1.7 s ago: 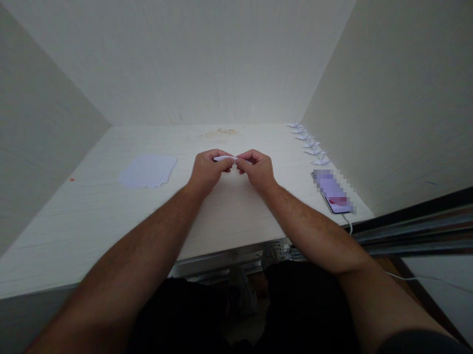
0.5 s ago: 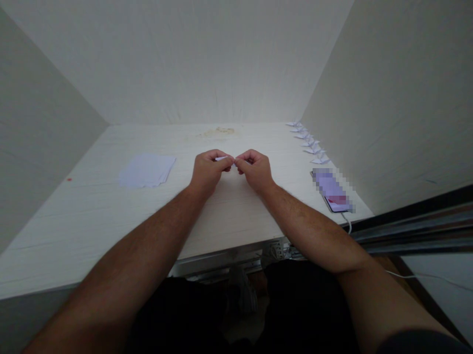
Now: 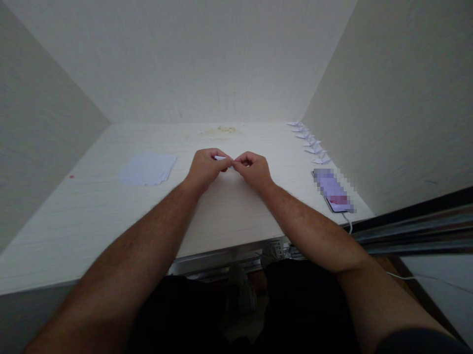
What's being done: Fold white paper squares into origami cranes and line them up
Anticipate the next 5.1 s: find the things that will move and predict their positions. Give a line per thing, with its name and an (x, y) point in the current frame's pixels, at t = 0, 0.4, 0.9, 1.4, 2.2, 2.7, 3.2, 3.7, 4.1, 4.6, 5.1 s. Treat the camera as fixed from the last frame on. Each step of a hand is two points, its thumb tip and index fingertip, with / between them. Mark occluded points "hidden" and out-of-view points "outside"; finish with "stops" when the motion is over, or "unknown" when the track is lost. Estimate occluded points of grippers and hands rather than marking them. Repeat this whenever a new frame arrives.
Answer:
partly folded white paper crane: (226, 159) (227, 159) (228, 161) (228, 159) (230, 159) (234, 161) stops
left hand: (233, 162)/(231, 161) (233, 163)/(231, 163) (234, 162)/(232, 164) (234, 161)/(233, 162) (235, 162)/(228, 164) (235, 165)/(232, 168) (237, 167)/(231, 170) (239, 167)/(230, 171) (238, 169)/(232, 173) (237, 164)/(231, 168) (235, 162)/(230, 166)

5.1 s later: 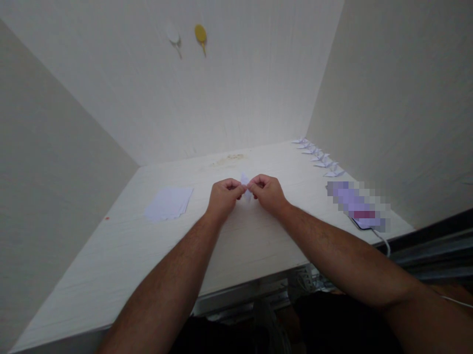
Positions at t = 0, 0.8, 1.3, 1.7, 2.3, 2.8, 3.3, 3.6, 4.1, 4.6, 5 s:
left hand: (247, 187)/(242, 191) (246, 185)/(245, 184) (245, 185)/(239, 181) (245, 186)/(240, 183) (246, 187)/(240, 184) (246, 188)/(239, 184) (246, 188)/(241, 181) (247, 189)/(242, 183) (247, 188)/(241, 183) (245, 187)/(238, 184) (243, 184)/(243, 181)

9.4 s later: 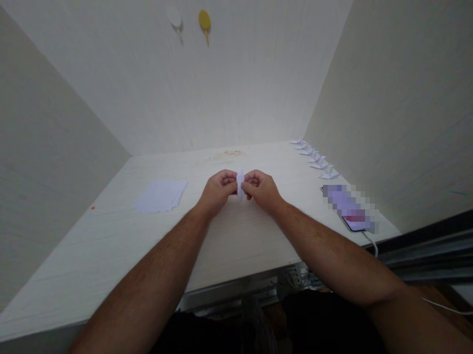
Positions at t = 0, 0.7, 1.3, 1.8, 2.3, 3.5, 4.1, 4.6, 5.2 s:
left hand: (242, 186)/(239, 179) (244, 186)/(240, 181) (244, 185)/(239, 181) (244, 185)/(237, 183) (244, 183)/(238, 181) (245, 186)/(239, 190) stops

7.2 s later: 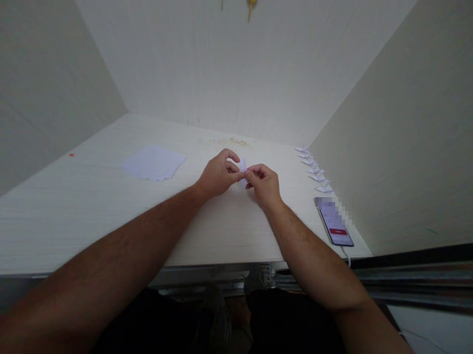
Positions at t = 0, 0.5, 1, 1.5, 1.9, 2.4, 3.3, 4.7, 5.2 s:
left hand: (247, 175)/(238, 164) (242, 176)/(239, 167) (243, 178)/(241, 170) (244, 177)/(243, 173) (243, 179)/(243, 174) (245, 178)/(241, 171) (247, 182)/(241, 178) (242, 172)/(242, 174) (242, 174)/(239, 170)

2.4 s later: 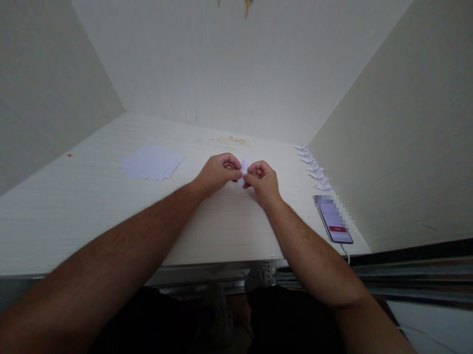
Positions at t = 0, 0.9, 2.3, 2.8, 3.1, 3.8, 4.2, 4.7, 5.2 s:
partly folded white paper crane: (243, 172) (245, 170) (244, 172) (243, 169) (243, 170) (242, 176) (242, 180) stops

